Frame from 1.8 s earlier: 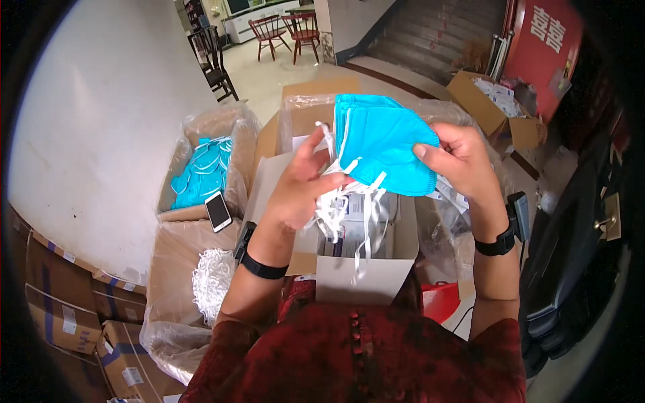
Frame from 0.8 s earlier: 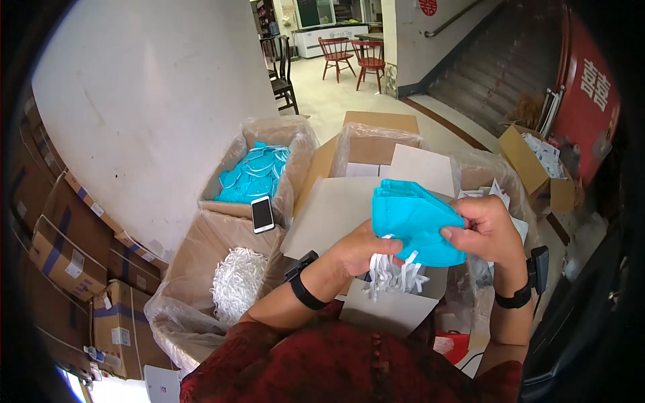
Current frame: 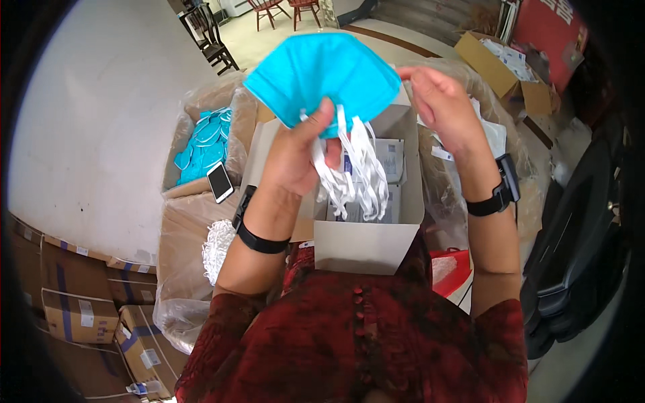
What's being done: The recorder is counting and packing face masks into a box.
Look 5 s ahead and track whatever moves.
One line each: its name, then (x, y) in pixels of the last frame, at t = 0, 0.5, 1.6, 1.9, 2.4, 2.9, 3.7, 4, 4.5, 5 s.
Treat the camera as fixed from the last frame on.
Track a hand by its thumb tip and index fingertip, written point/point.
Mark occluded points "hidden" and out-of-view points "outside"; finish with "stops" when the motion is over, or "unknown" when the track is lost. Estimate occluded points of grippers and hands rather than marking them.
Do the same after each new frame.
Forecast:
stack of turquoise face masks: (322, 81) (339, 40) (260, 25) (264, 27) (265, 32) (264, 31) (259, 35) (254, 50) (252, 41) (279, 33)
left hand: (330, 102)/(344, 109) (322, 45)/(354, 80) (251, 35)/(304, 49) (254, 40)/(306, 53) (252, 43)/(303, 54) (250, 45)/(301, 54) (245, 49)/(291, 61) (249, 65)/(278, 77) (244, 51)/(298, 57) (260, 38)/(335, 51)
right hand: (408, 76)/(392, 79) (382, 115)/(360, 130) (380, 168)/(366, 171) (387, 161)/(371, 174) (383, 166)/(362, 177) (376, 187)/(358, 182) (373, 179)/(356, 173) (394, 161)/(383, 157) (392, 151)/(380, 158) (364, 161)/(347, 148)

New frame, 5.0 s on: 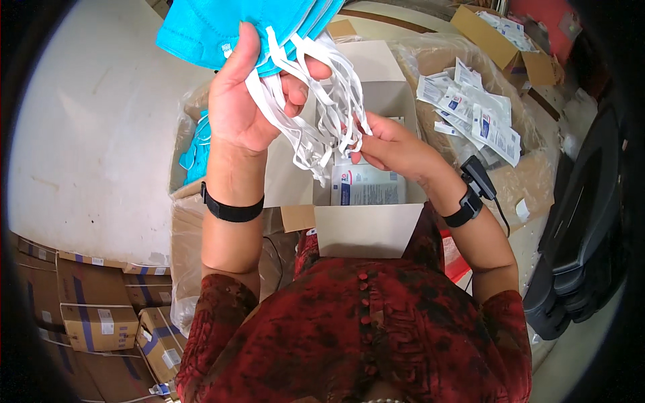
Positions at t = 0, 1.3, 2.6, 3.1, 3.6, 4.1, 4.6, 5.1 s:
stack of turquoise face masks: (247, 22) (220, 69) (340, 236) (258, 181) (237, 66) (291, 37) (316, 57) (289, 41)
left hand: (230, 30)/(306, 30) (217, 88)/(225, 67) (306, 227)/(322, 199) (232, 187)/(232, 166) (238, 85)/(241, 71) (285, 58)/(292, 45) (327, 91)/(328, 63) (315, 83)/(294, 43)
right hand: (356, 139)/(338, 128) (368, 155)/(365, 162) (412, 211)/(411, 199) (476, 209)/(475, 212) (440, 134)/(436, 155) (406, 95)/(393, 110) (368, 73)/(357, 58) (346, 46)/(345, 49)

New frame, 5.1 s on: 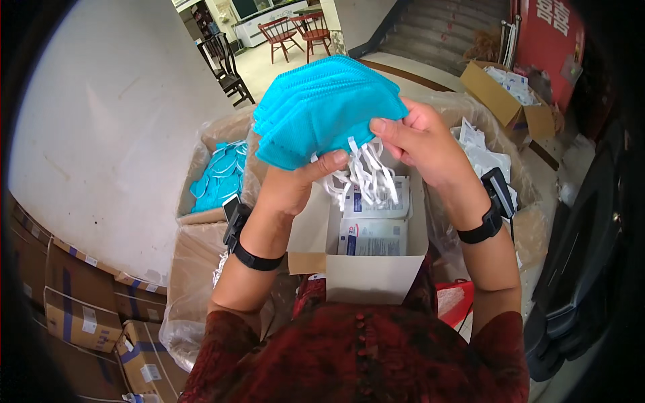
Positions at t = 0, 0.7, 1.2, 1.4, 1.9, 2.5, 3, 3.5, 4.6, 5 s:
stack of turquoise face masks: (328, 111) (328, 113) (307, 93) (308, 92) (281, 82) (268, 78) (270, 70) (276, 74) (338, 282) (222, 176)
left hand: (345, 152)/(329, 111) (339, 137)/(342, 128) (314, 105)/(334, 118) (315, 101)/(339, 116) (287, 90)/(319, 98) (269, 87)/(308, 94) (267, 82)/(315, 88) (272, 89)/(314, 101) (304, 268)/(343, 249) (228, 181)/(225, 160)
right hand: (375, 124)/(372, 125) (370, 131)/(377, 140) (389, 165)/(365, 165) (364, 173)/(353, 191) (352, 207)/(344, 216) (356, 212)/(343, 225) (356, 212)/(342, 224) (359, 214)/(351, 226) (425, 293)/(427, 284) (473, 227)/(470, 240)

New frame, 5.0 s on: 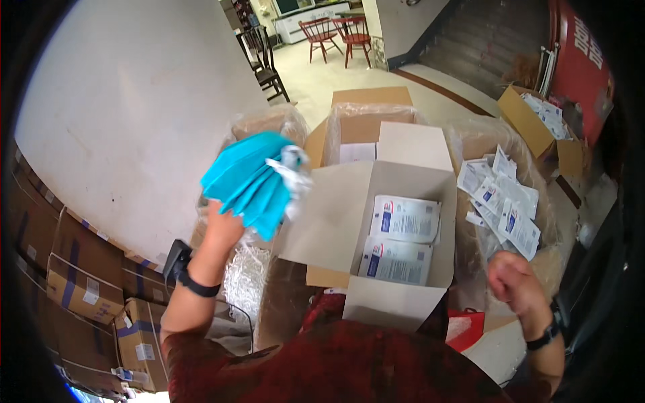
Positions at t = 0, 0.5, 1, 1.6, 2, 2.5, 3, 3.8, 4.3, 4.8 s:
stack of turquoise face masks: (252, 181) (311, 90) (349, 78) (345, 73) (348, 69) (347, 70) (346, 83) (373, 100) (377, 101) (350, 91)
left hand: (258, 189)/(257, 165) (326, 110)/(332, 117) (369, 91)/(380, 104) (361, 85)/(378, 96) (369, 78)/(386, 90) (372, 75)/(389, 91) (369, 82)/(393, 100) (389, 117)/(391, 129) (400, 119)/(402, 128) (371, 96)/(386, 111)
right hand: (498, 267)/(493, 280) (450, 229)/(435, 258) (417, 221)/(403, 201) (430, 207)/(411, 216) (423, 202)/(405, 216) (426, 214)/(405, 203) (464, 216)/(432, 216) (431, 222)/(412, 211) (417, 231)/(402, 230) (426, 248)/(417, 246)

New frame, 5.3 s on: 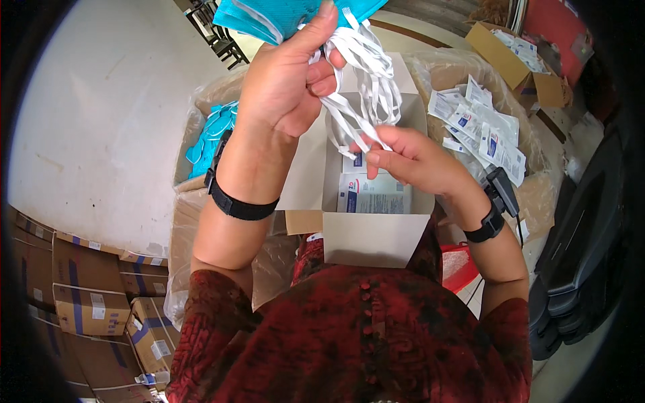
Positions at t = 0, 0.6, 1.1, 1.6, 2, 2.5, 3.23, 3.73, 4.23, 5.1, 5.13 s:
stack of turquoise face masks: (294, 14) (322, 16) (299, 9) (290, 5) (266, 7) (368, 211) (311, 223) (221, 129) (294, 133) (365, 183) (367, 184)
left hand: (324, 7)/(342, 25) (359, 9)/(363, 23) (338, 4)/(347, 15) (317, 9)/(326, 23) (281, 15)/(298, 28) (348, 208)/(370, 170) (283, 210)/(309, 186) (228, 141)/(228, 127) (304, 155)/(302, 138) (341, 185)/(355, 158) (346, 189)/(361, 159)
right hand: (370, 149)/(371, 157) (360, 160)/(349, 162) (354, 160)/(345, 170) (354, 174)/(340, 180) (355, 163)/(353, 175) (420, 207)/(412, 200) (459, 284)/(466, 283) (511, 251)/(505, 259) (497, 264)/(487, 259) (409, 197)/(409, 112) (405, 198)/(398, 118)

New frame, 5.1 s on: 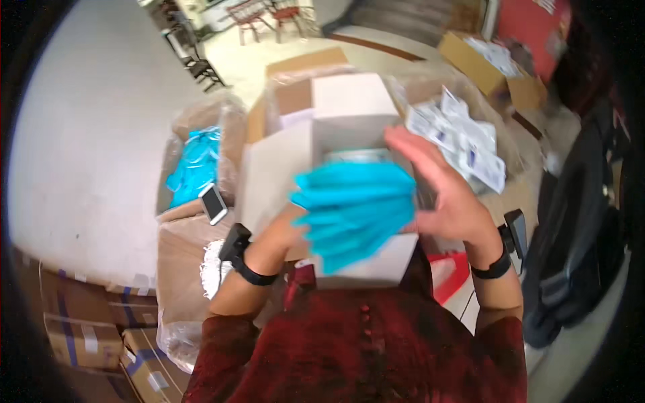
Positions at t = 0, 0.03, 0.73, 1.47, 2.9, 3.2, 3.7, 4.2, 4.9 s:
stack of turquoise face masks: (355, 210) (358, 211) (374, 109) (358, 148) (330, 174) (347, 145) (353, 216) (254, 185) (387, 166)
bunch of white elastic straps: hidden hidden (396, 188) (368, 192) (399, 212) (379, 202) (386, 196) (512, 178) (422, 133)
left hand: (332, 213)/(344, 185) (338, 217)/(350, 186) (310, 171)/(300, 124) (326, 167)/(354, 138) (311, 207)/(310, 203) (317, 182)/(331, 169) (344, 227)/(347, 206) (241, 218)/(233, 191) (346, 191)/(345, 146)
right hand: (401, 221)/(397, 140) (397, 222)/(387, 146) (393, 99)/(385, 86) (379, 192)/(356, 191) (403, 217)/(396, 223) (375, 190)/(358, 185) (398, 209)/(377, 186) (499, 193)/(495, 187) (401, 145)/(391, 127)

